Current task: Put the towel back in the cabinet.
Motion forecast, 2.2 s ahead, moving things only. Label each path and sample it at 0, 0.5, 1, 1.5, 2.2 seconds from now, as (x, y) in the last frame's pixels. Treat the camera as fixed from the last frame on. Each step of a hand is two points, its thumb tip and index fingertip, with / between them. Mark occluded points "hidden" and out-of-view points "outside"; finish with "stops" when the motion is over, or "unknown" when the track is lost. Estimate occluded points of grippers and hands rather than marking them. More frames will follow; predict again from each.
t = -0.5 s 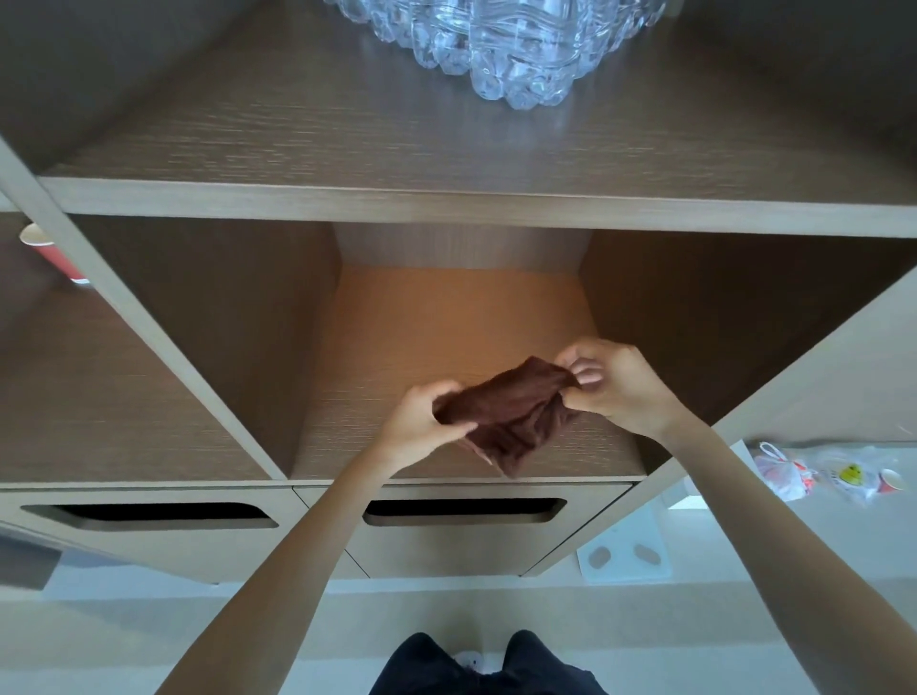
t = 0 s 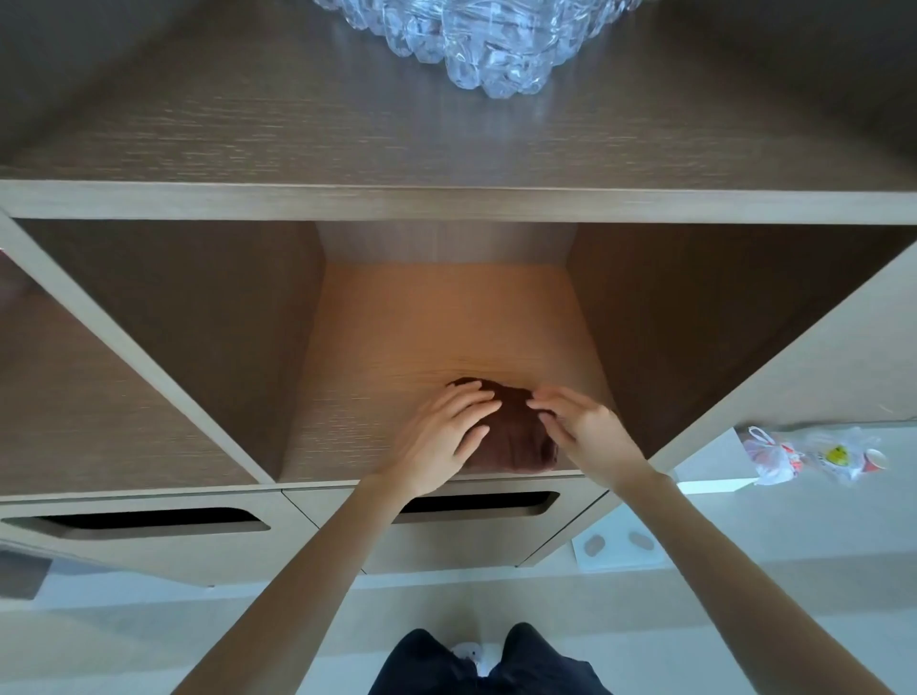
dark brown towel: (506, 427) (495, 426) (524, 380) (531, 359) (542, 291)
left hand: (488, 424)/(496, 402) (454, 421)/(443, 387) (499, 426)/(496, 384) (505, 424)/(495, 383) (516, 334)/(507, 307)
right hand: (542, 416)/(528, 402) (542, 431)/(538, 402) (544, 417)/(549, 393) (532, 418)/(545, 391) (538, 327)/(550, 314)

